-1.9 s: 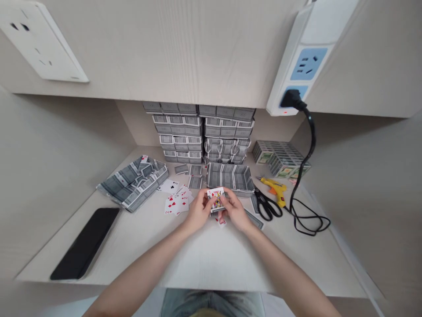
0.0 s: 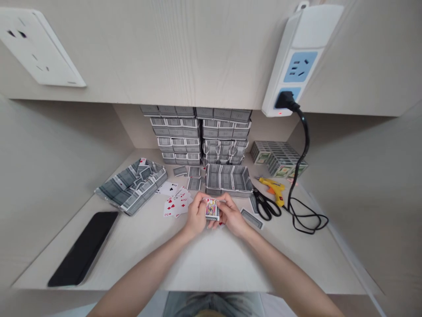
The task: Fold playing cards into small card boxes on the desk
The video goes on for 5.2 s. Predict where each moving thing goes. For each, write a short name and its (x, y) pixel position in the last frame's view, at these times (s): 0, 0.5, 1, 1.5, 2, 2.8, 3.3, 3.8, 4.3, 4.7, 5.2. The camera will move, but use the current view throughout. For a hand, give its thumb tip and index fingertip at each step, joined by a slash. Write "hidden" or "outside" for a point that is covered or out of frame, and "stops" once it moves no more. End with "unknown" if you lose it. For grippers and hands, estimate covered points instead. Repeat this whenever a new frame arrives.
folded face-card piece: (212, 209) (211, 211) (213, 217) (213, 215) (214, 213) (212, 215) (212, 215) (213, 207) (212, 202) (214, 203) (215, 208)
left hand: (205, 201)/(209, 202) (207, 201)/(209, 203) (209, 208)/(212, 211) (213, 202)/(216, 202) (215, 203)/(219, 200) (214, 202)/(212, 211) (212, 200)/(211, 211) (210, 198)/(214, 201) (215, 202)/(214, 193) (211, 199)/(211, 188) (210, 199)/(213, 193)
right hand: (217, 203)/(219, 202) (219, 203)/(218, 202) (214, 204)/(208, 212) (216, 203)/(207, 204) (215, 206)/(209, 207) (211, 209)/(209, 213) (211, 211)/(207, 216) (211, 208)/(214, 210) (215, 204)/(213, 207) (217, 201)/(218, 207) (216, 209)/(218, 208)

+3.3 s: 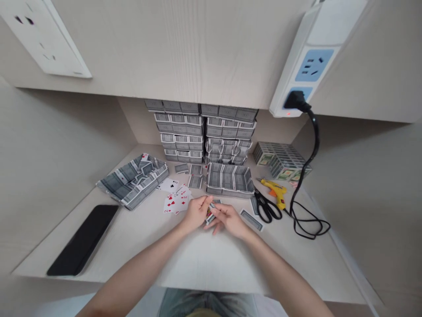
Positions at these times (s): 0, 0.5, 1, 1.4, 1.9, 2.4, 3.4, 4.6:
folded face-card piece: (212, 214) (213, 206) (212, 201) (214, 201) (215, 207) (215, 210) (224, 195) (218, 202)
left hand: (213, 198)/(211, 210) (210, 196)/(215, 199) (215, 201)/(215, 192) (212, 198)/(212, 186) (211, 198)/(214, 191) (212, 202)/(221, 198) (205, 195)/(204, 194) (214, 208)/(214, 208)
right hand: (211, 209)/(206, 214) (211, 206)/(214, 209) (215, 202)/(213, 205) (217, 200)/(219, 206) (217, 208)/(218, 207) (216, 209)/(213, 204) (231, 192)/(225, 193) (220, 203)/(220, 192)

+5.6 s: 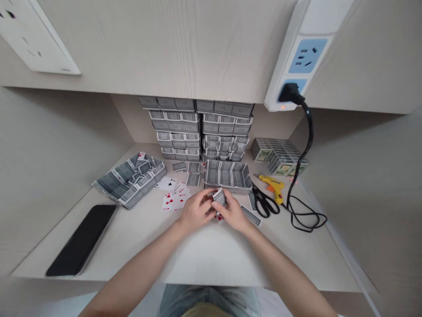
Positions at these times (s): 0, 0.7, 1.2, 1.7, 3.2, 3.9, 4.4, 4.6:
left hand: (213, 207)/(216, 200) (215, 211)/(216, 201) (214, 208)/(213, 203) (217, 207)/(220, 201) (210, 202)/(215, 187) (209, 204)/(216, 190) (210, 204)/(217, 191) (208, 202)/(215, 188)
right hand: (213, 204)/(215, 192) (216, 197)/(213, 195) (213, 204)/(208, 197) (216, 204)/(218, 189) (220, 196)/(218, 193) (218, 198)/(220, 200) (218, 197)/(222, 201) (220, 195)/(215, 197)

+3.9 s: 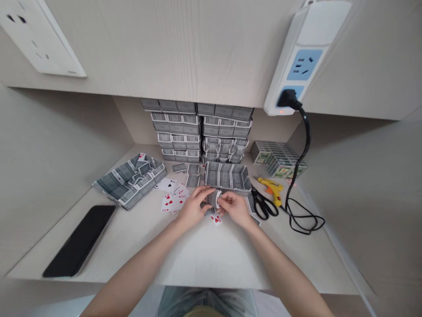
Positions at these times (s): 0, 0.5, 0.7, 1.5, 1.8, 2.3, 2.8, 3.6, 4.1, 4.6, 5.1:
folded face-card piece: (214, 199) (215, 199) (214, 197) (214, 197) (215, 195) (218, 195) (220, 196) (224, 200) (223, 194) stops
left hand: (208, 205)/(216, 191) (209, 206)/(217, 192) (208, 203)/(215, 189) (210, 205)/(215, 191) (213, 206)/(216, 189) (211, 206)/(218, 192) (207, 207)/(220, 201) (212, 210)/(223, 208) (211, 206)/(224, 199) (215, 212)/(228, 203) (217, 214)/(230, 207)
right hand: (217, 199)/(220, 201) (218, 198)/(221, 202) (220, 196)/(215, 198) (216, 202)/(215, 203) (219, 199)/(217, 199) (225, 194)/(221, 194) (226, 194)/(223, 196) (229, 195)/(228, 199) (223, 198)/(222, 188) (217, 209)/(218, 189) (217, 213)/(218, 191)

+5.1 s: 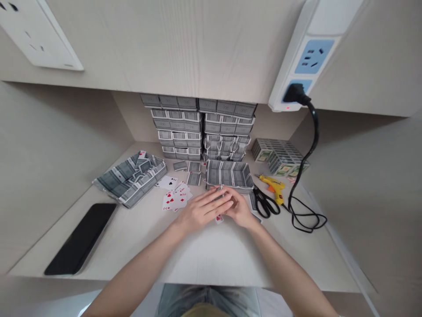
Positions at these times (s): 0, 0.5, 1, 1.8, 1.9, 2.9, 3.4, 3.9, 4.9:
folded face-card piece: (222, 193) (220, 195) (221, 195) (222, 197) (222, 197) (225, 203) (225, 205) (224, 206) hidden
two of diamonds card: (181, 198) (181, 198) (181, 198) (181, 198) (181, 198) hidden hidden (191, 196) (209, 195)
red hearts card: (169, 201) (169, 201) (169, 201) (169, 201) (169, 201) (167, 203) (166, 204) (181, 205) (225, 209)
left hand: (218, 212)/(232, 205) (219, 215)/(231, 210) (219, 215)/(232, 212) (219, 214)/(231, 208) (220, 214)/(231, 205) (192, 203)/(191, 187) (186, 200)/(189, 192) (185, 199)/(192, 192) (217, 219)/(232, 219)
right hand: (219, 211)/(220, 189) (219, 213)/(218, 190) (220, 213)/(218, 191) (220, 216)/(218, 191) (221, 215)/(218, 192) (221, 210)/(225, 194) (218, 212)/(223, 197) (219, 204)/(222, 198) (222, 200)/(219, 199)

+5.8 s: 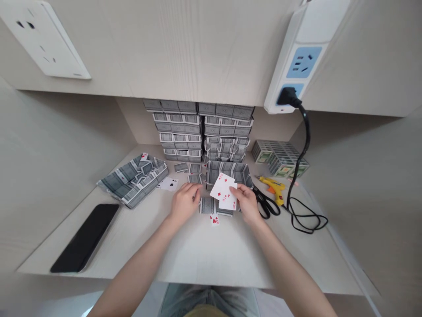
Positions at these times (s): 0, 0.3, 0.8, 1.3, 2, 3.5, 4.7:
two of diamonds card: (222, 187) (219, 192) (214, 186) (214, 189) (212, 194) (214, 197) (216, 196)
red hearts card: (228, 198) (228, 191) (227, 184) (224, 187) (220, 190) stops
left hand: (198, 193)/(204, 188) (211, 197)/(210, 200) (210, 194)/(205, 199) (212, 196)/(206, 209) (208, 192)/(206, 197) (210, 196)/(209, 192) (208, 194)/(211, 191)
right hand: (231, 189)/(232, 188) (228, 190)/(230, 192) (229, 190)/(233, 190) (224, 195)/(229, 192) (220, 196)/(221, 191) (220, 196)/(220, 199) (220, 196)/(218, 195)

